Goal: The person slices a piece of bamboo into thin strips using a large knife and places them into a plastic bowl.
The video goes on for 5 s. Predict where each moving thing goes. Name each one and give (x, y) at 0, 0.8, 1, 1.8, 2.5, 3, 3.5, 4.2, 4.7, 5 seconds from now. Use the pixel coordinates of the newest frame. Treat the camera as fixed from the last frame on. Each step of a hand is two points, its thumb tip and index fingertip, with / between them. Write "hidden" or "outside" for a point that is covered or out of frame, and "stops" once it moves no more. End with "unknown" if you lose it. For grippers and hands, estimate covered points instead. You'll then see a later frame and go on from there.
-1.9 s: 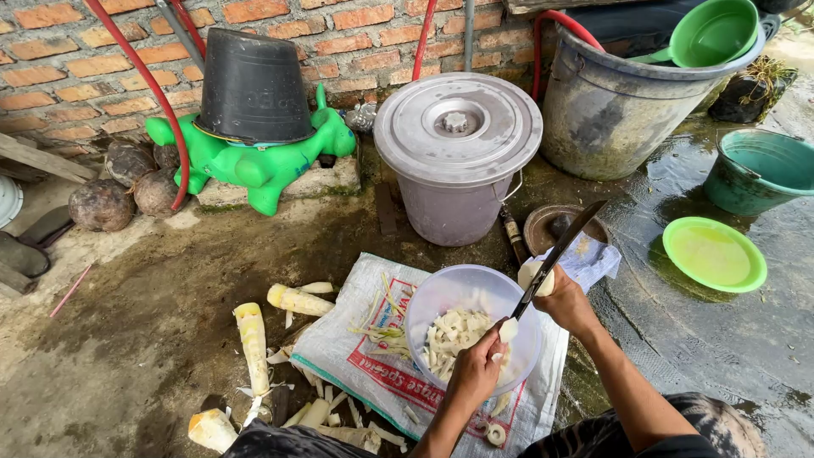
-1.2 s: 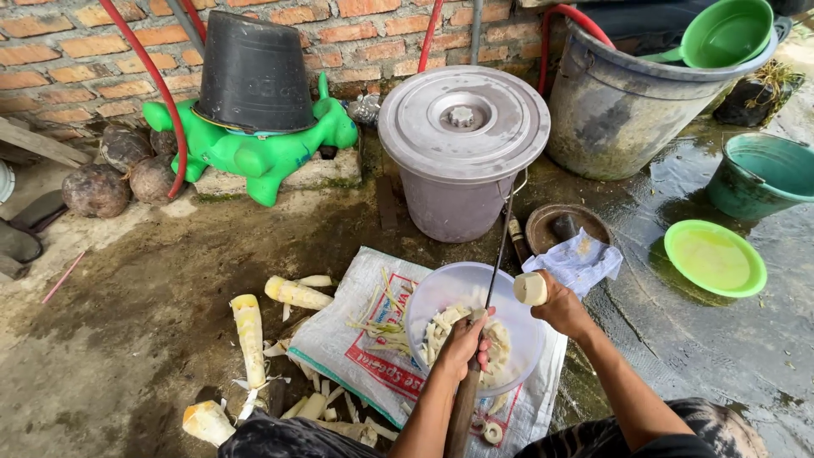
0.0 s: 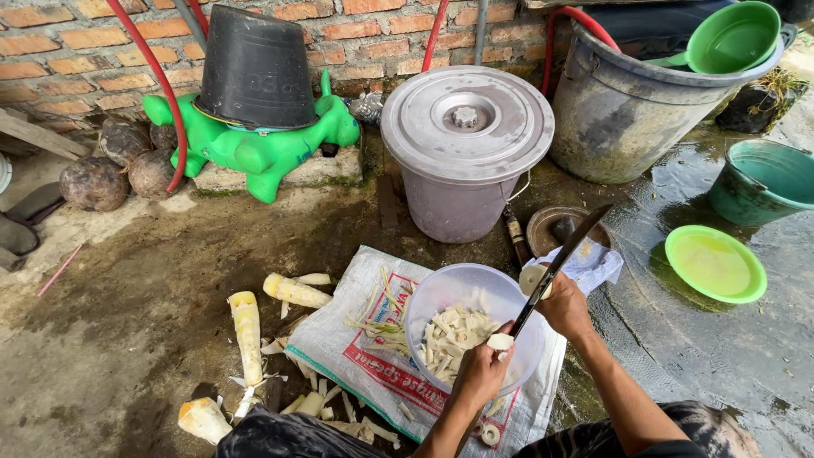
large dark-bladed knife: (547, 279) (552, 275) (547, 265) (550, 280) (526, 265) (542, 262) (549, 273) (549, 275) (514, 257) (550, 272)
peeled bamboo shoot piece: (535, 281) (540, 281) (536, 288) (535, 293) (523, 297) (518, 292) (526, 286) (524, 285) (519, 295) (523, 283)
thin white bamboo slice: (500, 341) (501, 343) (498, 331) (494, 340) (482, 313) (490, 321) (488, 339) (488, 343) (475, 318) (489, 343)
left hand: (512, 344)/(512, 319) (513, 345)/(513, 320) (511, 334)/(509, 309) (509, 343)/(509, 315) (501, 312)/(499, 295) (506, 318)/(503, 298) (505, 337)/(504, 312) (504, 341)/(503, 317) (492, 316)/(493, 334) (505, 341)/(501, 325)
right hand: (526, 298)/(530, 278) (531, 303)/(534, 273) (535, 312)/(528, 280) (535, 326)/(524, 299) (529, 327)/(508, 295) (521, 312)/(515, 284) (520, 307)/(522, 280) (520, 303)/(525, 272) (519, 313)/(518, 283) (522, 303)/(527, 271)

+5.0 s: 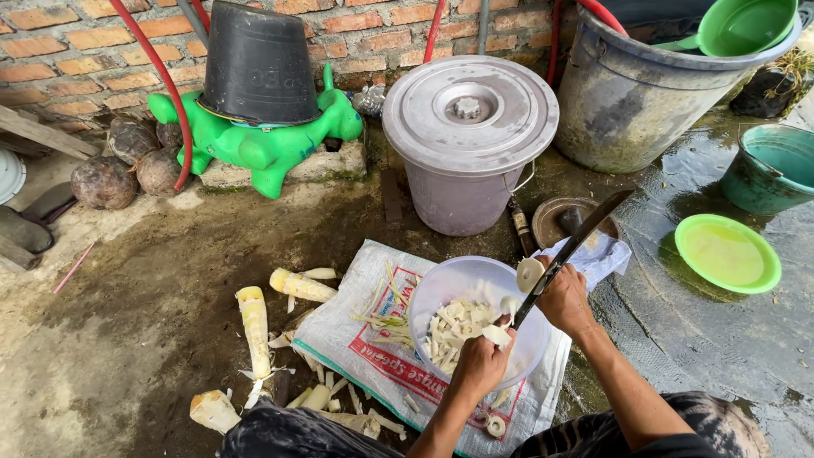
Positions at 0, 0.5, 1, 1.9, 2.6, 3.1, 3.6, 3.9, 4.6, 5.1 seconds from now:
large dark-bladed knife: (557, 263) (523, 252) (559, 262) (507, 247) (508, 255) (549, 273) (524, 261) (552, 271) (560, 278) (512, 253)
peeled bamboo shoot piece: (530, 275) (531, 274) (541, 266) (523, 285) (523, 302) (542, 270) (536, 280) (540, 270) (544, 272) (523, 301)
thin white bamboo slice: (496, 335) (479, 317) (497, 332) (476, 300) (477, 305) (490, 341) (480, 319) (490, 338) (494, 343) (471, 307)
left hand: (512, 333)/(508, 317) (498, 316)/(493, 300) (514, 330)/(514, 308) (492, 299)/(489, 326) (491, 304)/(488, 332) (507, 340)/(507, 316) (498, 317)/(496, 337) (508, 337)/(510, 317) (512, 341)/(498, 361) (489, 303)/(488, 327)
right hand: (529, 295)/(534, 263) (526, 289)/(534, 259) (542, 277)/(546, 257) (519, 304)/(521, 274) (522, 329)/(508, 292) (535, 293)/(538, 262) (530, 303)/(525, 273) (533, 294)/(532, 271) (537, 299)/(538, 263) (522, 332)/(506, 297)

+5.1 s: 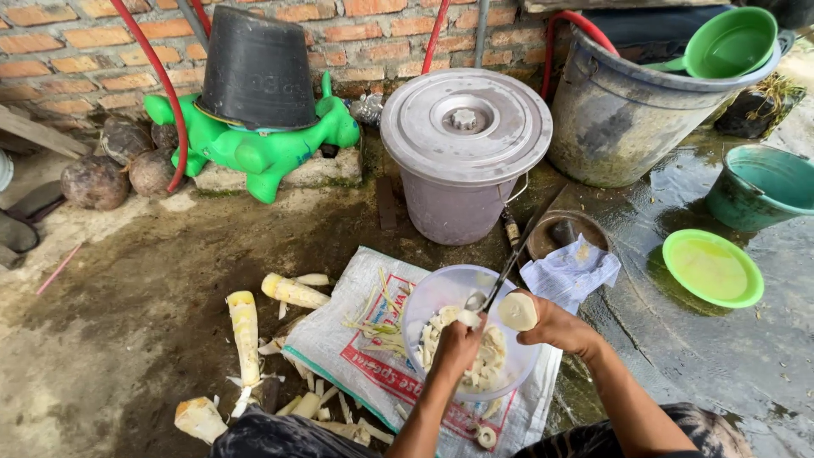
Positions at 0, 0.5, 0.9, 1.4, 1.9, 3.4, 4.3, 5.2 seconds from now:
large dark-bladed knife: (509, 265) (543, 292) (504, 266) (497, 273) (541, 288) (549, 286) (547, 277) (537, 287)
peeled bamboo shoot piece: (519, 312) (541, 289) (536, 318) (539, 293) (547, 275) (539, 279) (533, 286) (532, 296)
thin white bamboo slice: (468, 318) (479, 356) (465, 317) (460, 324) (479, 353) (487, 356) (488, 349) (475, 354)
left hand: (486, 314)/(485, 338) (497, 355)/(489, 368) (481, 314)/(480, 337) (478, 323)/(478, 343) (494, 351)/(486, 373) (505, 353)/(496, 372) (505, 346)/(499, 360) (494, 352)/(487, 368)
right hand: (518, 343)/(503, 308) (536, 318)/(524, 292) (522, 338)/(509, 300) (545, 274)/(529, 263) (538, 297)/(544, 275) (530, 300)/(538, 273) (523, 309)/(536, 277) (530, 324)/(524, 293)

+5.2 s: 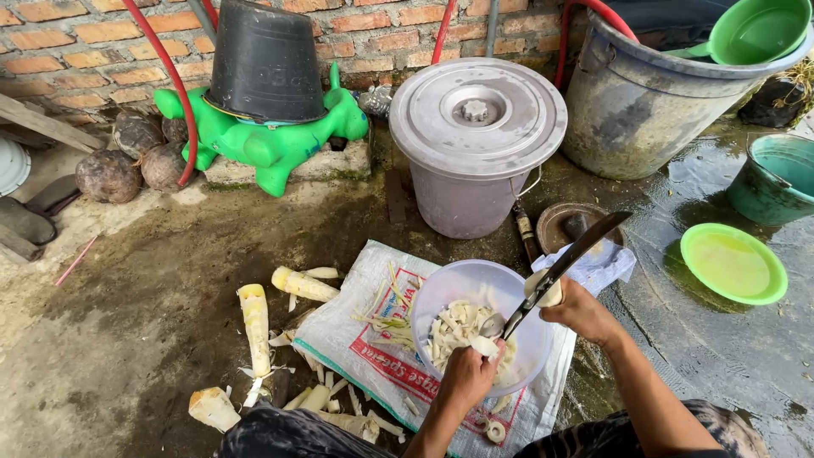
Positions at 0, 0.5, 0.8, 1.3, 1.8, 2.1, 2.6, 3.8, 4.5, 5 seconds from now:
large dark-bladed knife: (548, 280) (555, 281) (556, 279) (534, 259) (496, 261) (506, 272) (550, 280) (558, 279) (518, 254) (566, 277)
peeled bamboo shoot piece: (543, 289) (548, 283) (548, 280) (535, 311) (542, 288) (555, 282) (559, 271) (548, 273) (527, 309) (547, 273)
thin white bamboo slice: (483, 346) (488, 349) (490, 344) (494, 306) hidden hidden hidden hidden hidden hidden
left hand: (503, 344)/(495, 361) (508, 347)/(500, 362) (508, 344)/(501, 358) (510, 303)/(506, 329) (482, 305)/(485, 313) (493, 311)/(490, 310) (505, 341)/(500, 336) (513, 345)/(509, 347) (497, 302)/(501, 307) (517, 340)/(514, 337)
right hand: (540, 317)/(534, 286) (541, 311)/(535, 279) (543, 308)/(537, 273) (543, 343)/(516, 306) (549, 272)/(541, 255) (532, 285)/(546, 254) (549, 293)/(553, 266) (542, 294)/(539, 275) (533, 341)/(516, 312) (539, 288)/(550, 261)

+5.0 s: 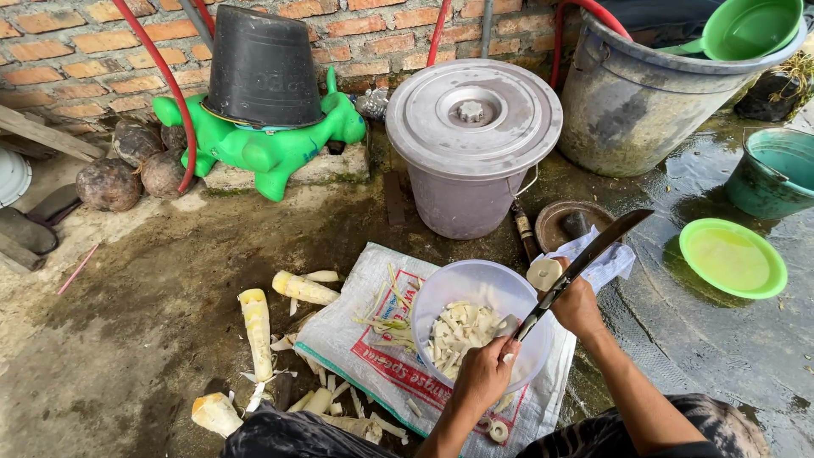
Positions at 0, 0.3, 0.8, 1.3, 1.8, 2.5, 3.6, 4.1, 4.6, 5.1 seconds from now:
large dark-bladed knife: (565, 279) (568, 264) (557, 281) (514, 258) (549, 275) (555, 285) (539, 271) (543, 264) (545, 274) (517, 256)
peeled bamboo shoot piece: (546, 275) (545, 276) (547, 276) (530, 300) (538, 289) (549, 274) (549, 263) (542, 278) (543, 268) (525, 294)
left hand: (517, 342)/(514, 339) (523, 326)/(519, 317) (512, 344)/(509, 347) (495, 303)/(500, 313) (506, 334)/(505, 330) (503, 346)/(499, 349) (497, 336)/(492, 318) (500, 326)/(499, 329) (503, 345)/(501, 337) (493, 312)/(496, 312)
right hand: (538, 289)/(549, 263) (540, 297)/(547, 274) (542, 296)/(545, 275) (530, 330)/(519, 299) (540, 315)/(533, 291) (542, 302)/(539, 270) (536, 282)/(548, 260) (538, 305)/(535, 277) (535, 288)/(546, 262) (524, 320)/(517, 289)

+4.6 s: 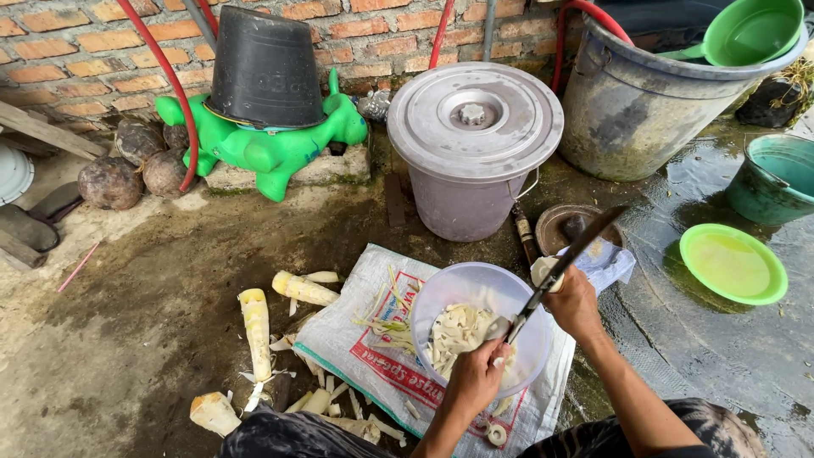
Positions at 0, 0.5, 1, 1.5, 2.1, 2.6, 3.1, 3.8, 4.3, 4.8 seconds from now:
large dark-bladed knife: (549, 280) (520, 261) (559, 280) (542, 270) (519, 263) (566, 284) (563, 283) (557, 269) (514, 255) (502, 268)
peeled bamboo shoot piece: (547, 274) (529, 299) (544, 280) (541, 285) (533, 299) (547, 276) (550, 277) (540, 281) (524, 303) (545, 282)
left hand: (507, 352)/(504, 342) (496, 317)/(499, 317) (512, 349)/(509, 343) (505, 336)/(506, 340) (496, 313)/(497, 310) (516, 353)/(511, 351) (512, 352)/(508, 351) (511, 338)/(510, 336) (490, 310)/(492, 309) (484, 324)/(485, 320)
right hand: (538, 293)/(549, 267) (527, 325)/(520, 295) (534, 303)/(539, 281) (535, 307)/(538, 283) (531, 325)/(523, 296) (540, 296)/(548, 266) (542, 299)/(546, 272) (529, 306)/(531, 290) (520, 333)/(512, 294) (552, 266)/(542, 259)

